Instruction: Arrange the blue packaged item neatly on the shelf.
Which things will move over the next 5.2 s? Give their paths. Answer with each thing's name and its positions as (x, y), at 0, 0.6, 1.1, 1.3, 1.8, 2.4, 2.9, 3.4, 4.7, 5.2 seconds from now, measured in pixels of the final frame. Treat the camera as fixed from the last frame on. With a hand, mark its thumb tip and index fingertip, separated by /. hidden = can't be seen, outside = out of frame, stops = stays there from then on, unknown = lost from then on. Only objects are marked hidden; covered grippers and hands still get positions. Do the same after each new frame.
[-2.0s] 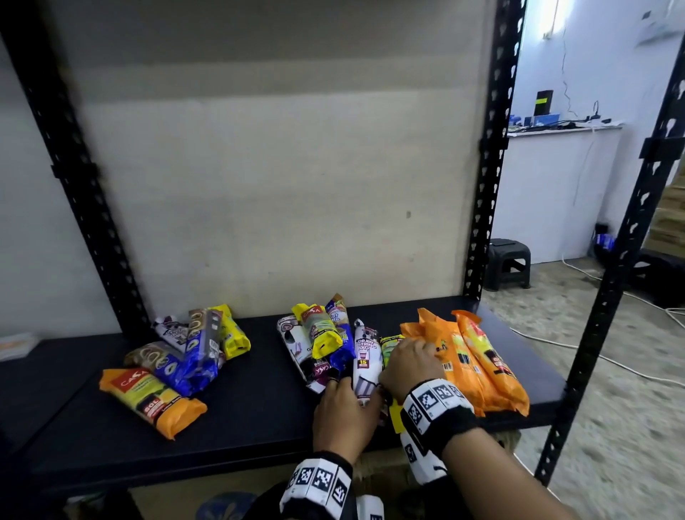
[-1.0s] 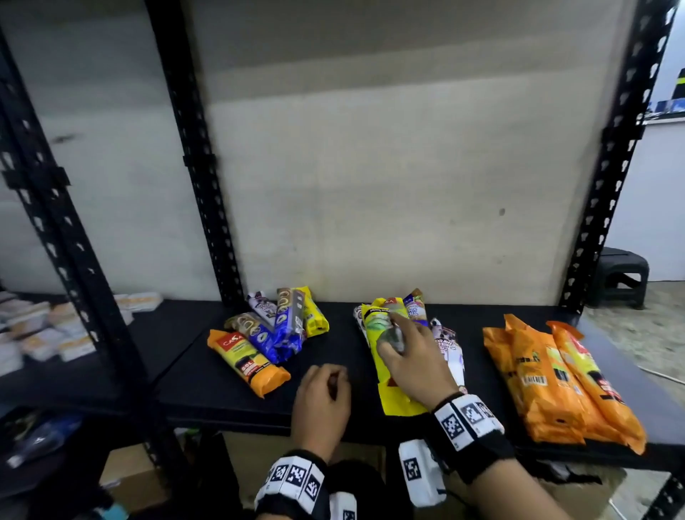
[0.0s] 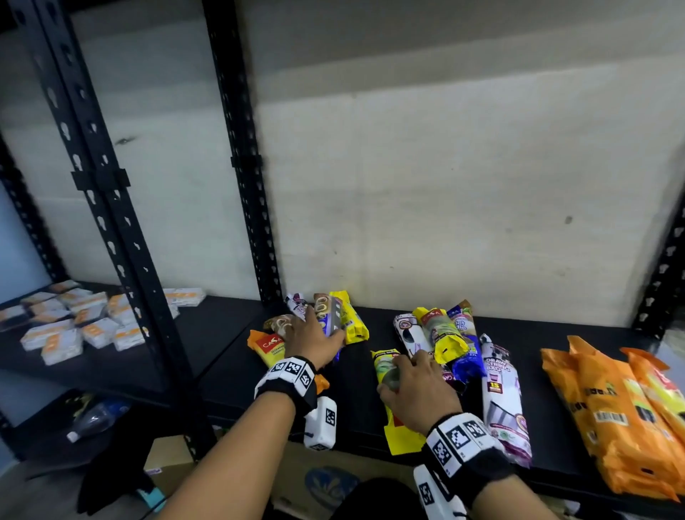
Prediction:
blue and brown pack: (326, 316) (258, 343) (232, 357) (229, 356) (227, 377) stops
orange Casa pack with yellow label: (273, 351) (273, 351) (273, 351) (273, 351) (275, 352) (260, 318) (378, 359) (544, 407) (608, 388) (608, 388)
white and purple drawstring bag pack: (298, 306) (298, 306) (298, 306) (297, 311) (296, 308) (324, 302) (438, 339) (622, 388) (607, 400) (544, 414)
left hand: (339, 330)/(306, 306) (273, 360)/(251, 339) (262, 374)/(247, 358) (277, 360)/(257, 367) (301, 358)/(274, 375) (274, 340)/(260, 328) (380, 357)/(369, 322) (524, 389)/(513, 352) (504, 375)/(500, 369) (461, 381)/(445, 366)
right hand: (378, 384)/(395, 361) (347, 355)/(363, 352) (316, 337)/(330, 330) (311, 326)/(325, 322) (308, 326)/(321, 326) (332, 298)/(340, 312) (427, 337)/(435, 339) (604, 374)/(604, 374) (604, 391)/(610, 376) (539, 398)/(531, 372)

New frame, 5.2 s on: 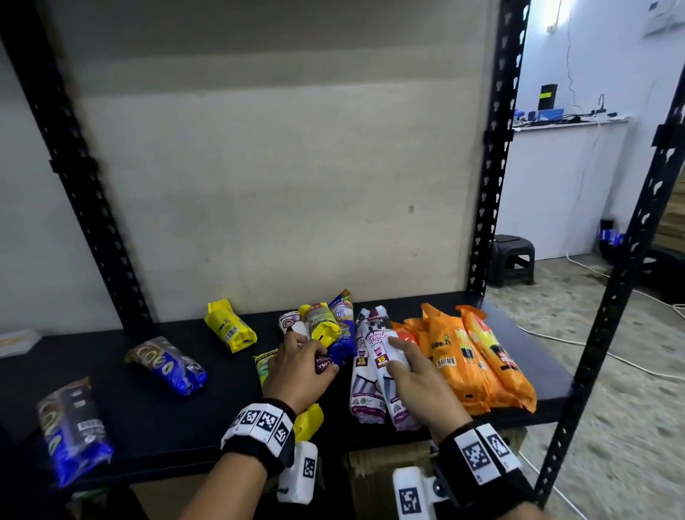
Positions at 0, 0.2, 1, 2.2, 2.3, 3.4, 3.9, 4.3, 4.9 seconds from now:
white and purple drawstring bag pack: (366, 375) (366, 375) (366, 375) (346, 341) (341, 343) (335, 360) (334, 367) stops
white and purple drawstring bag pack: (392, 373) (391, 369) (391, 362) hidden hidden (366, 354) (371, 373) stops
white and dark purple bag pack: (295, 330) (294, 330) hidden (272, 350) stops
blue Casa pack with colorful label: (342, 325) (342, 325) (347, 326) (279, 282) (269, 295) (277, 326) (237, 358) (208, 382) (202, 379)
left hand: (337, 363)/(324, 353) (343, 362)/(329, 355) (360, 308)/(341, 302) (283, 278)/(259, 261) (274, 290)/(250, 275) (284, 326)/(264, 314) (247, 363)/(232, 339) (216, 388)/(195, 368) (210, 383)/(187, 372)
right hand: (393, 361)/(388, 341) (385, 357)/(387, 334) (386, 352)/(386, 332) (331, 366)/(353, 336) (327, 368)/(349, 341) (329, 377)/(344, 340) (289, 369)/(301, 347) (265, 378)/(270, 362) (269, 391)/(272, 378)

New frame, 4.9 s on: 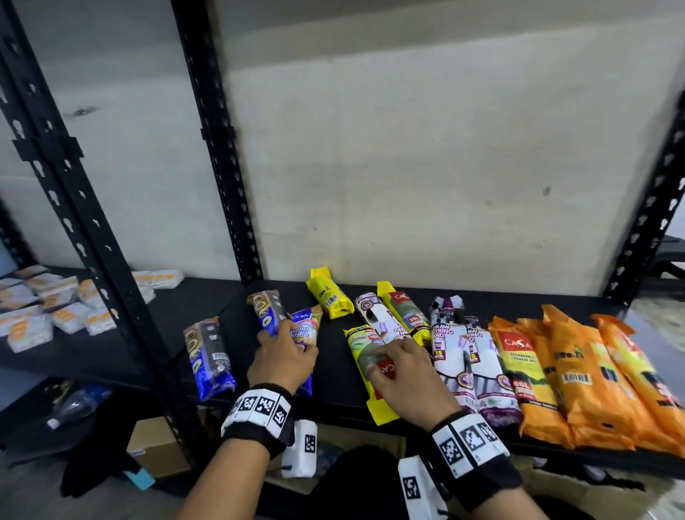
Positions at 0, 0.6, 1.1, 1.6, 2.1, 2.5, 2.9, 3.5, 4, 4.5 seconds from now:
white and dark purple bag pack: (380, 318) (380, 318) (395, 333) (391, 327) (394, 304) (410, 326) (430, 351) (431, 359) (381, 346) (381, 346)
small yellow Casa pack: (405, 312) (405, 312) (400, 309) (405, 308) (437, 242) (461, 265) (479, 290) (466, 318) (431, 328) (360, 335)
left hand: (313, 343)/(294, 329) (340, 322)/(324, 315) (380, 304)/(356, 308) (389, 308)/(351, 286) (397, 291)/(399, 293) (412, 304)/(407, 308) (420, 325)/(422, 329) (438, 353)/(420, 338) (391, 315)/(387, 320) (305, 355)/(298, 342)
right hand: (370, 364)/(371, 352) (398, 344)/(395, 332) (389, 295)/(410, 301) (400, 314)/(420, 315) (431, 235)/(439, 246) (465, 247)/(462, 261) (492, 276)/(489, 277) (475, 310)/(476, 302) (434, 325)/(443, 308) (347, 333)/(369, 316)

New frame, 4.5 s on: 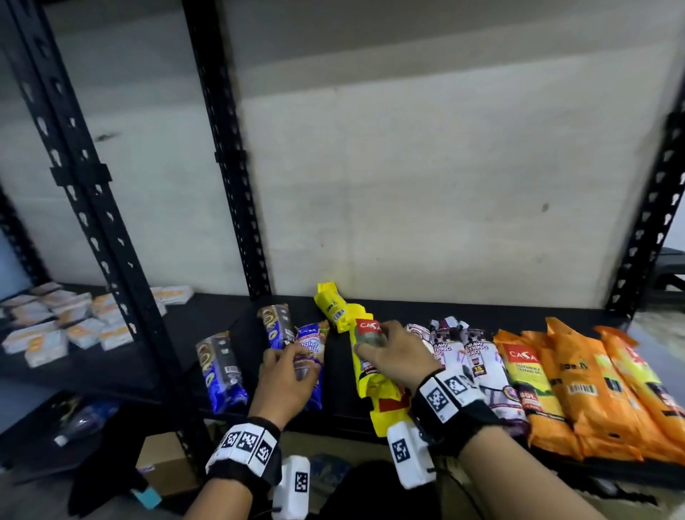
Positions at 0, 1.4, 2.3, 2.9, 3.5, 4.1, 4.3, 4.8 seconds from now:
large yellow Casa pack with green label: (387, 405) (375, 386) (263, 353) (253, 391) (268, 386) stops
blue and brown pack: (277, 326) (277, 326) (277, 326) (277, 326) (277, 326) (284, 336) (287, 338) (297, 304)
small yellow Casa pack: (368, 348) (333, 348) (229, 321) (234, 327) (233, 330) (233, 321) stops
blue Casa pack with colorful label: (310, 359) (281, 381) (281, 381) (281, 381) (274, 361) (302, 350) (308, 348) (320, 335)
left hand: (315, 368)/(308, 356) (362, 366)/(343, 346) (249, 317)/(248, 304) (250, 327)/(249, 327) (266, 303)/(262, 312) (291, 310)/(272, 316) (293, 321)/(276, 311) (304, 313)/(293, 310)
right hand: (356, 345)/(377, 329) (367, 361)/(385, 340) (266, 341)/(276, 325) (259, 363)/(263, 353) (293, 341)/(306, 330) (300, 363)/(324, 351) (305, 359)/(326, 351) (321, 350)/(339, 332)

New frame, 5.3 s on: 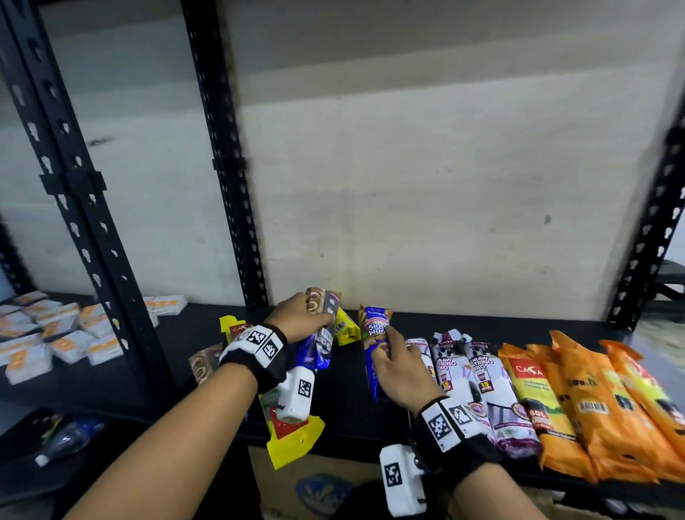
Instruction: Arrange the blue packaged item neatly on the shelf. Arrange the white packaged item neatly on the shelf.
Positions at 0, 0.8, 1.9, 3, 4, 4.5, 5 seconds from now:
large yellow Casa pack with green label: (287, 429) (287, 429) (287, 429) (299, 369) (407, 362) (377, 376) (314, 376)
blue and brown pack: (209, 368) (209, 368) (196, 377) (212, 382) (333, 374) (324, 384) (281, 370)
blue and brown pack: (319, 327) (362, 380) (347, 381) stops
small yellow Casa pack: (234, 329) (234, 329) (234, 329) (234, 329) (234, 329) (234, 329) (234, 349)
blue Casa pack with colorful label: (374, 345) (400, 364) (354, 384) stops
left hand: (333, 317)/(322, 317) (377, 372)/(366, 358) (246, 368)/(234, 363) (250, 387)/(216, 354) (345, 383)/(329, 367) (332, 365)/(334, 366) (251, 350)/(261, 350)
right hand: (379, 347)/(388, 325) (379, 383)/(393, 377) (302, 387)/(317, 359) (284, 368)/(305, 332) (393, 358)/(405, 331) (357, 360)/(372, 331) (295, 361)/(301, 329)

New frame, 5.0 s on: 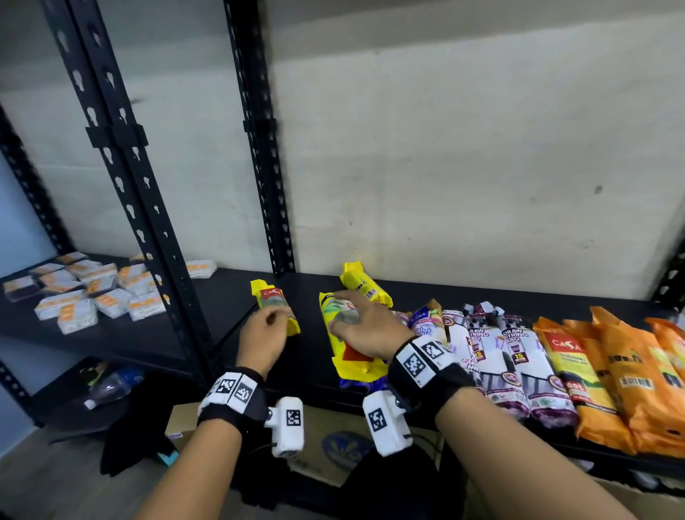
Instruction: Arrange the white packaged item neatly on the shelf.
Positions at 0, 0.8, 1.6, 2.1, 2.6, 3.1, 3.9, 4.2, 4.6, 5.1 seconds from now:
large yellow Casa pack with green label: (348, 338) (315, 356) (323, 351) stops
small yellow pack with barcode: (366, 285) (366, 285) (349, 273) (360, 282) (352, 261) (362, 275) (270, 323) (271, 329) (274, 323) (270, 333)
small yellow Casa pack: (275, 306) (274, 305) (277, 302) (280, 306) (290, 318) (308, 322) (308, 305) (308, 305) (306, 312) (306, 324)
left hand: (285, 312)/(294, 312) (296, 308)/(279, 301) (295, 318)/(274, 305) (286, 319)/(265, 297) (294, 336)/(285, 309) (316, 334)/(302, 311) (238, 348)/(235, 335) (255, 354)/(246, 328) (275, 379)/(279, 331) (268, 377)/(260, 352)
right hand: (331, 322)/(334, 293) (303, 334)/(314, 318) (335, 285)/(350, 286) (352, 296)/(373, 288) (351, 262)/(365, 274) (355, 279)/(361, 286) (247, 327)/(254, 312) (249, 326)/(261, 310) (282, 340)/(280, 316) (282, 381)/(287, 342)

